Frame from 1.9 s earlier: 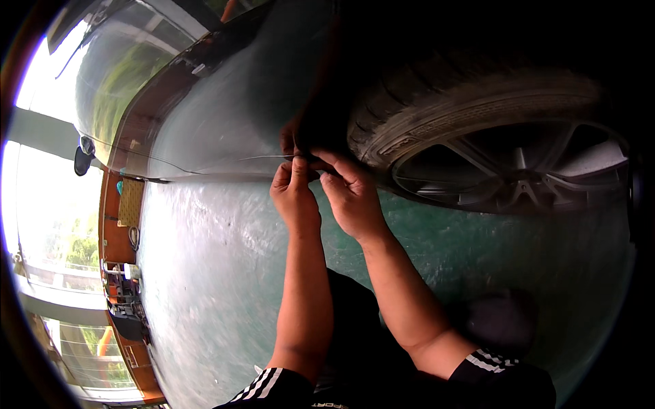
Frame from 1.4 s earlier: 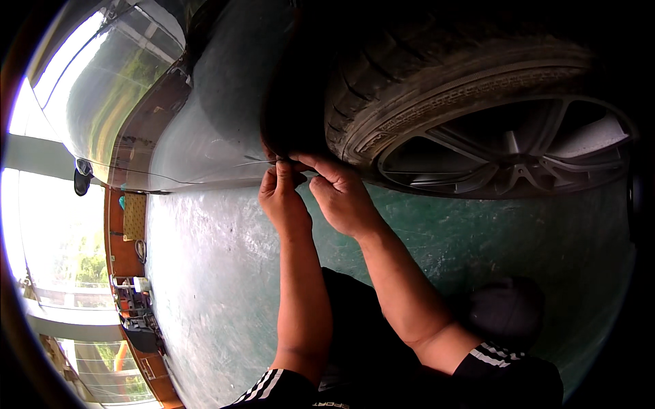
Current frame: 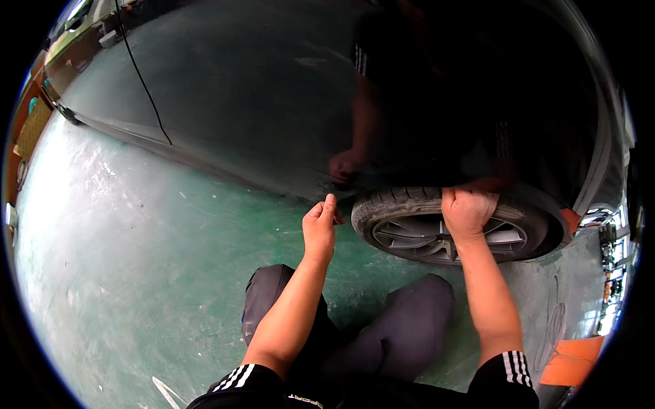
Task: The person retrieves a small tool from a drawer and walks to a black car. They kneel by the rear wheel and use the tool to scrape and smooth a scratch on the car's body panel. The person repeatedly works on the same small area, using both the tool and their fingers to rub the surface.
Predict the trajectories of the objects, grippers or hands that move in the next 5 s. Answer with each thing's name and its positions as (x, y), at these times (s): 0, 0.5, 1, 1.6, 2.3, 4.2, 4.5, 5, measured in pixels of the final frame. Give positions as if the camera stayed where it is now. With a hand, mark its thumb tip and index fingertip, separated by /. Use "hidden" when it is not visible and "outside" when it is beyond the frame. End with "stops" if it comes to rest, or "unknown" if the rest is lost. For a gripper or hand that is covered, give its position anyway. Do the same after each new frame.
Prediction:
left hand: (331, 196)/(337, 214) (350, 196)/(379, 200) (343, 193)/(380, 182) (326, 196)/(379, 181) (323, 191)/(373, 176) (347, 185)/(387, 175) (352, 188)/(389, 184) (345, 186)/(375, 199)
right hand: (454, 187)/(457, 187) (459, 193)/(462, 199) (463, 185)/(468, 194) (450, 191)/(455, 191) (389, 189)/(392, 185) (381, 194)/(386, 190) (378, 203)/(386, 194) (374, 204)/(377, 192)

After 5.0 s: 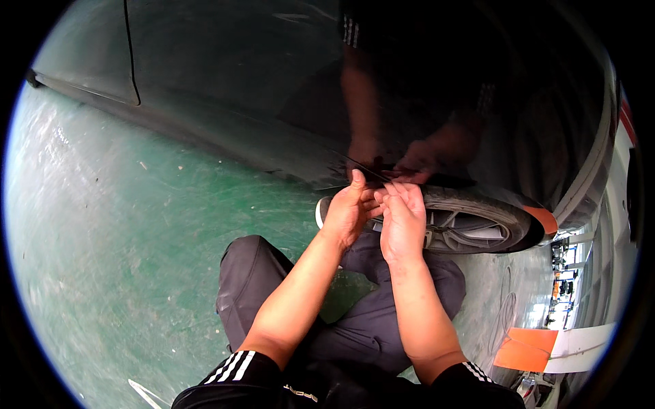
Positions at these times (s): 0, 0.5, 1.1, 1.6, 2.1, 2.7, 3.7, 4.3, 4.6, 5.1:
left hand: (354, 169)/(379, 185) (354, 174)/(370, 194) (361, 173)/(368, 201) (347, 163)/(349, 195) (324, 154)/(310, 176) (319, 155)/(300, 169) (325, 168)/(315, 176) (339, 174)/(322, 180) (329, 176)/(315, 180) (330, 174)/(318, 177)
right hand: (389, 193)/(392, 180) (376, 180)/(380, 178) (373, 179)/(375, 177) (364, 173)/(365, 170) (350, 173)/(352, 170) (352, 182)/(356, 167) (358, 180)/(362, 165) (369, 188)/(370, 165) (362, 188)/(358, 166) (357, 184)/(360, 166)

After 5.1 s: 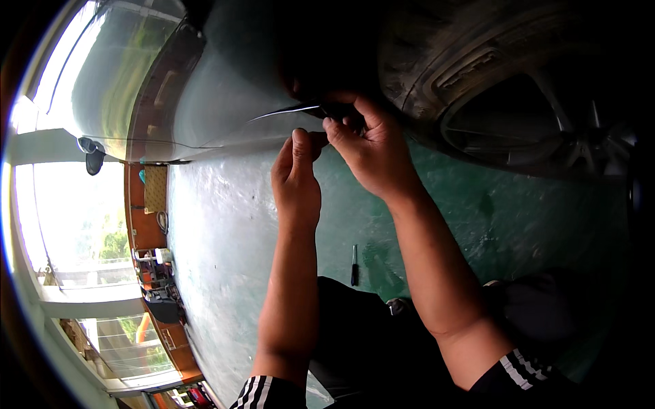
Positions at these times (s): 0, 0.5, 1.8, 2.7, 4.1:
left hand: (294, 133)/(322, 133) (299, 135)/(329, 138) (314, 107)/(333, 130) (327, 96)/(335, 137) (281, 113)/(312, 134)
right hand: (325, 125)/(322, 101) (326, 119)/(333, 99) (339, 124)/(345, 89) (347, 108)/(352, 80) (339, 118)/(335, 91)

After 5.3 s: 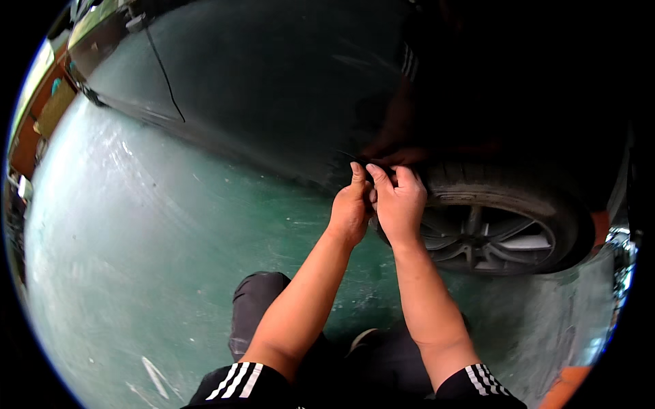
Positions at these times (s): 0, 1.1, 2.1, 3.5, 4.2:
left hand: (352, 162)/(368, 194) (369, 159)/(402, 195) (366, 162)/(398, 196) (367, 167)/(402, 191) (376, 233)/(362, 235)
right hand: (375, 166)/(381, 168) (421, 169)/(424, 167) (417, 173)/(419, 173) (418, 169)/(423, 167) (377, 232)/(363, 225)

